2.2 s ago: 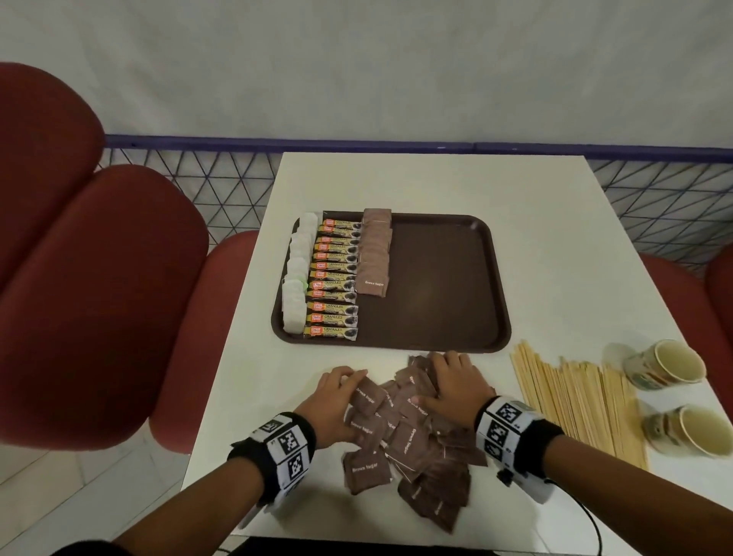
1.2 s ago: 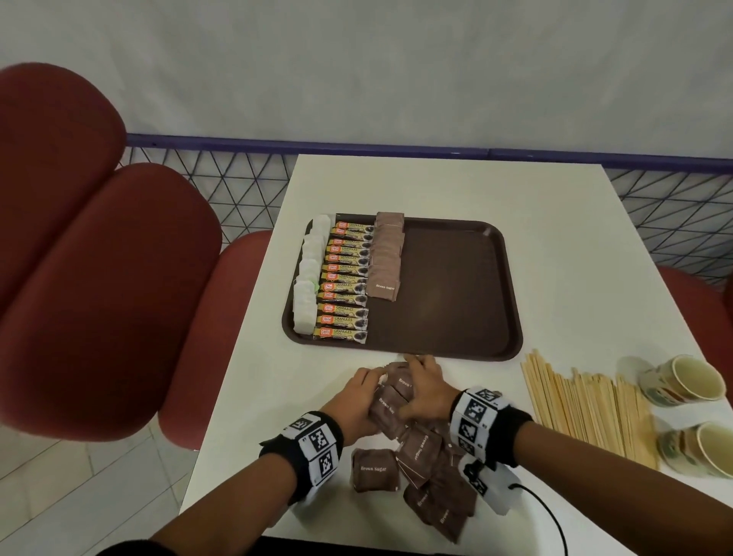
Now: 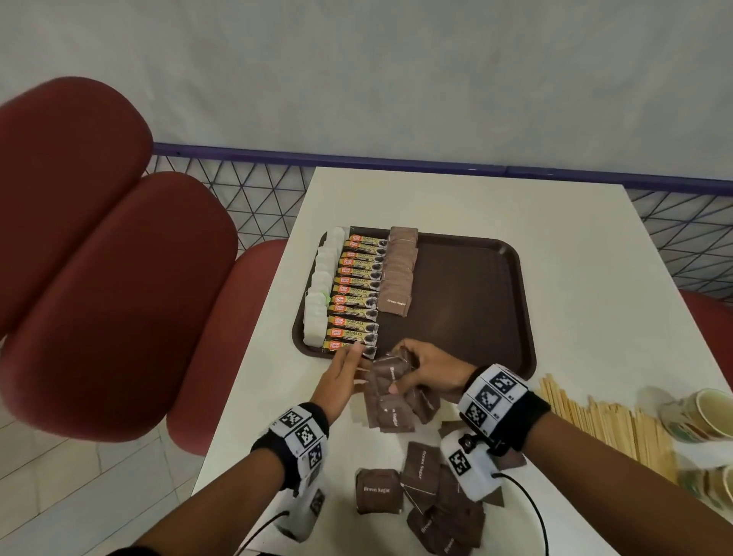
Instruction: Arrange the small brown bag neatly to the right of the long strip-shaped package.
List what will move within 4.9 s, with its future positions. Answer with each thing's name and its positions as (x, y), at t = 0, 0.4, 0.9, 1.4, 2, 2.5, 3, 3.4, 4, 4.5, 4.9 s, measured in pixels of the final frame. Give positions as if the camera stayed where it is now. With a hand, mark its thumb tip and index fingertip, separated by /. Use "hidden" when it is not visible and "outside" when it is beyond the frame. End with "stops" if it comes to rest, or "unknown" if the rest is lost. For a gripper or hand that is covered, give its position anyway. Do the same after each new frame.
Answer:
bunch of brown sugar packets: (396, 392) (373, 396) (359, 380) (345, 374) (333, 370) (326, 371) (333, 368) (338, 364) (328, 369) stops
brown sugar packet: hidden hidden (386, 396) (379, 380) (404, 305) (392, 310) (391, 308) (393, 310) hidden hidden hidden
brown sugar packet: hidden hidden hidden hidden hidden hidden hidden (352, 349) (396, 313) (393, 316) (390, 314)
left hand: (358, 342)/(371, 351) (365, 336)/(393, 354) (363, 358)/(369, 353) (355, 356)/(358, 347) (333, 350)/(336, 341) (324, 349)/(330, 343) (333, 357)/(338, 343) (348, 347)/(352, 337) (330, 352)/(331, 342) (327, 357)/(331, 346) (329, 364)/(335, 349)
right hand: (392, 394)/(390, 363) (364, 381)/(371, 338) (376, 382)/(387, 345) (381, 380)/(391, 362) (415, 308)/(414, 303) (405, 308)/(403, 307) (397, 300)/(410, 287) (353, 353)/(369, 340) (404, 308)/(399, 306) (404, 309)/(403, 304) (385, 311)/(386, 303)

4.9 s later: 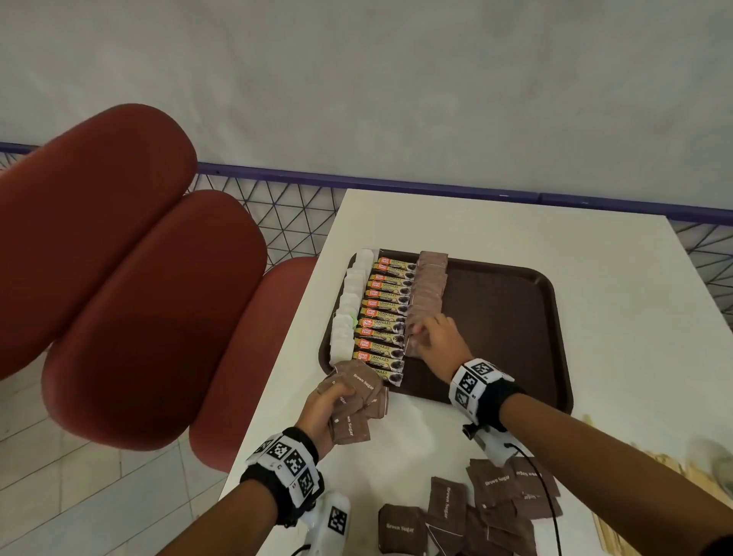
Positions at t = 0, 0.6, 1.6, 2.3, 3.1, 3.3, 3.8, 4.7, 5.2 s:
brown sugar packet: (364, 381) (381, 376) (423, 339) (427, 342) hidden hidden hidden hidden hidden
brown sugar packet: hidden hidden (374, 405) (383, 399) (428, 344) (424, 348) (422, 349) hidden hidden
brown sugar packet: hidden hidden hidden hidden (351, 372) (351, 373) (353, 374) (402, 344) (428, 354)
left hand: (356, 391)/(362, 376) (372, 394)/(373, 377) (355, 391)/(361, 377) (365, 385)/(368, 371) (354, 383)/(357, 373) stops
right hand: (414, 338)/(414, 330) (385, 380)/(394, 369) (431, 338)/(435, 324) (380, 392)/(391, 387) (438, 344)/(440, 337) (434, 346)/(433, 341) (431, 340)/(433, 328) (402, 352)/(405, 325) (432, 360)/(439, 351)

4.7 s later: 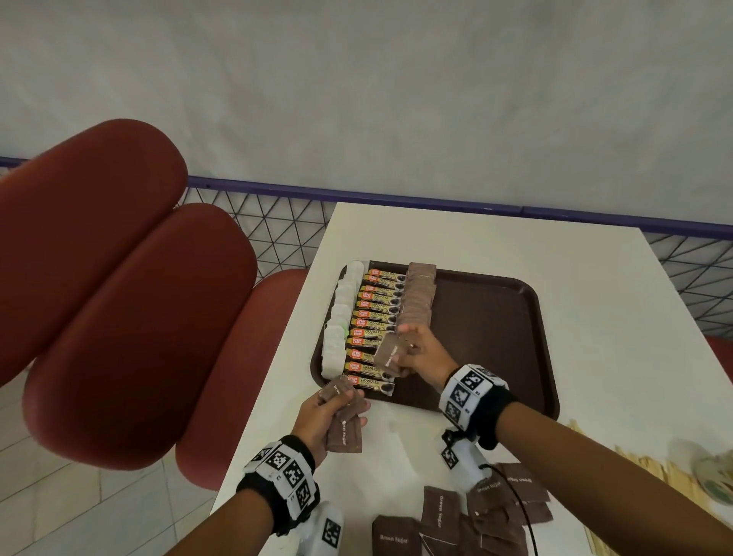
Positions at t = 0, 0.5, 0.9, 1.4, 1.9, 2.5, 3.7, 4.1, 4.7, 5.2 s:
bunch of brown sugar packets: (345, 414) (346, 412) (342, 408) (345, 405) (352, 406) (340, 413) (354, 406) (361, 408) (339, 401) (345, 396)
brown sugar packet: (393, 353) (419, 362) (412, 364) (408, 364) hidden hidden hidden hidden hidden hidden
brown sugar packet: hidden hidden (343, 388) (356, 385) (365, 380) (414, 364) (414, 363) hidden hidden hidden
brown sugar packet: hidden hidden hidden hidden hidden hidden (359, 392) (374, 383) (411, 377) (408, 379)
brown sugar packet: hidden hidden hidden hidden hidden hidden hidden hidden (347, 386) (360, 378)
left hand: (353, 392)/(356, 385) (349, 392)/(356, 383) (350, 394)/(354, 383) (358, 392)/(358, 381) (373, 390)/(374, 381) (356, 401)/(358, 383) (357, 367)/(366, 381) (365, 373)/(380, 378) (347, 380)/(344, 380) (355, 375)/(353, 375)
right hand: (394, 361)/(396, 335) (423, 368)/(429, 359) (422, 364)/(423, 354) (407, 354)/(413, 336) (372, 381)/(370, 377) (424, 348)/(422, 349) (356, 396)/(375, 391) (378, 386)/(389, 378) (417, 372)/(416, 365) (403, 358)/(407, 343)

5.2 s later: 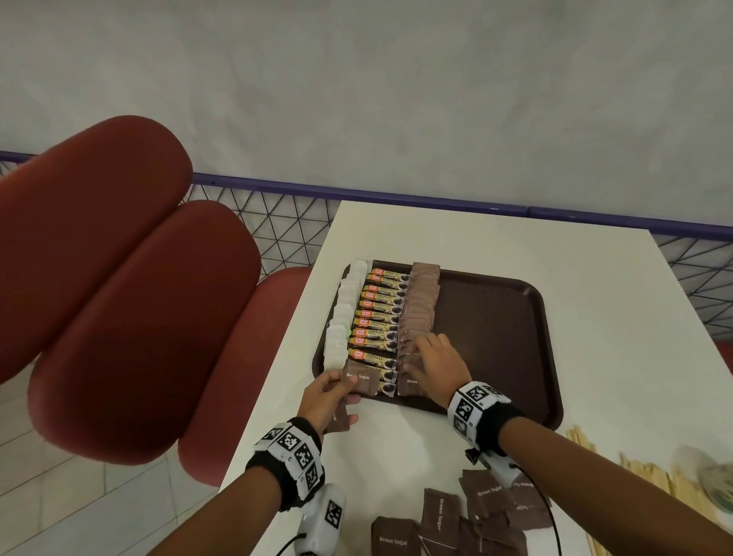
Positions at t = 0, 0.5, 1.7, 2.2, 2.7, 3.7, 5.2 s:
bunch of brown sugar packets: (346, 397) (356, 413) hidden hidden hidden hidden hidden
brown sugar packet: (362, 378) (387, 380) (410, 385) (414, 386) stops
brown sugar packet: hidden (356, 422) (354, 406) (362, 400) (401, 358) (454, 276) (459, 281)
left hand: (357, 376)/(355, 375) (379, 383)/(376, 375) (360, 383)/(346, 353) (358, 389)/(364, 372) (400, 364)/(395, 355) (365, 355)/(367, 348) outside/(423, 484)
right hand: (406, 360)/(409, 344) (387, 377)/(392, 373) (399, 383)/(404, 369) (371, 386)/(375, 382) (408, 356)/(421, 341) (467, 277)/(467, 274) outside/(470, 477)

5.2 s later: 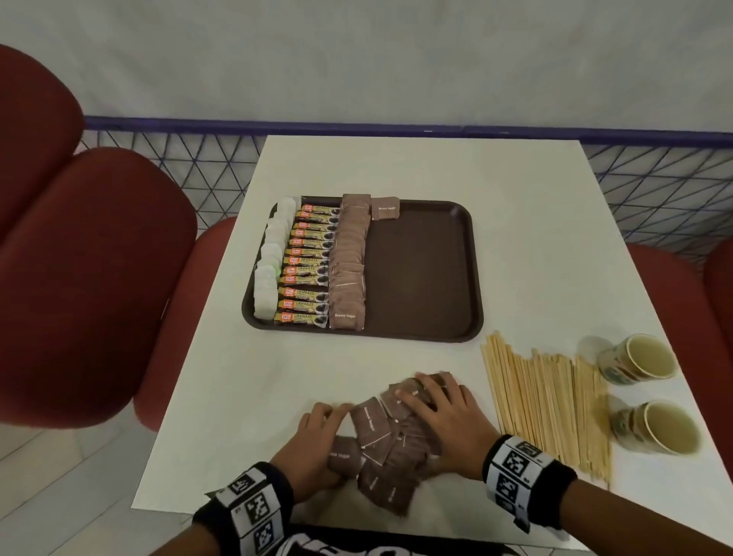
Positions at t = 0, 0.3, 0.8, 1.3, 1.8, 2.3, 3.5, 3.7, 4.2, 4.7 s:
large bunch of brown sugar packets: (389, 431) (371, 402) (362, 384) (367, 368) (366, 358) (350, 349) (318, 329) (305, 323) (279, 307) (269, 302)
brown sugar packet: hidden hidden hidden hidden hidden (367, 338) (398, 271) (404, 235) (388, 204) (381, 208)
left hand: (347, 474)/(354, 400) (355, 437)/(352, 375) (352, 401)/(359, 367) (368, 382)/(367, 364) (362, 352)/(363, 343) (349, 339)/(354, 327) (320, 324)/(325, 312) (307, 317)/(311, 305) (280, 302)/(286, 284) (271, 298)/(278, 280)
right hand: (414, 473)/(396, 387) (392, 424)/(377, 372) (392, 402)/(375, 371) (383, 375)/(373, 351) (368, 351)/(374, 334) (368, 309)/(372, 313) (405, 285)/(407, 268) (413, 242)/(412, 235) (404, 212)/(404, 200) (391, 215)/(397, 202)

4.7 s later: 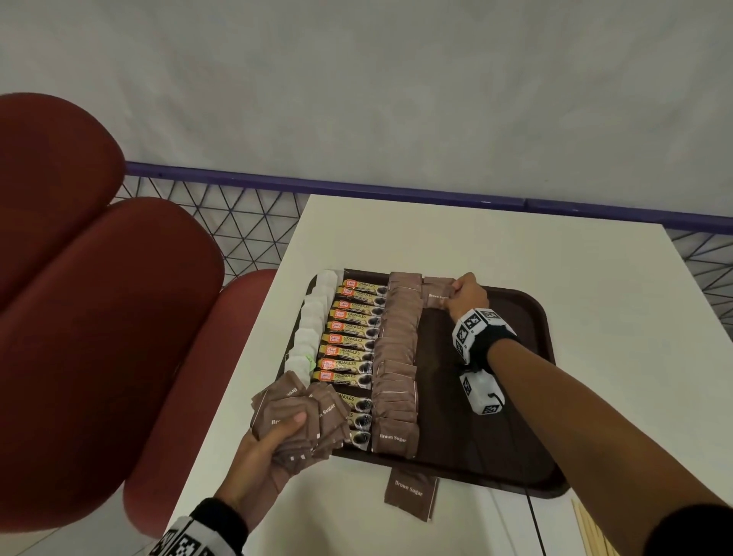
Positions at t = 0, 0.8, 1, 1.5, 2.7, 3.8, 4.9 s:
large bunch of brown sugar packets: (301, 421) (344, 414) (354, 419) (345, 421) (319, 413) (343, 420) (324, 414)
brown sugar packet: hidden (374, 416) (382, 421) (392, 414) (440, 302) (447, 310) hidden
brown sugar packet: hidden hidden hidden hidden (352, 415) (378, 417) (439, 308)
left hand: (305, 420)/(315, 390) (348, 411)/(355, 390) (359, 417)/(364, 394) (350, 417)/(352, 392) (326, 416)/(331, 388) (351, 416)/(357, 398) (333, 418)/(338, 395)
right hand: (446, 301)/(456, 288) (383, 377)/(391, 368) (374, 413)/(386, 390) (392, 401)/(401, 394) (446, 307)/(449, 303) (375, 427)/(381, 399) (446, 315)/(455, 308)

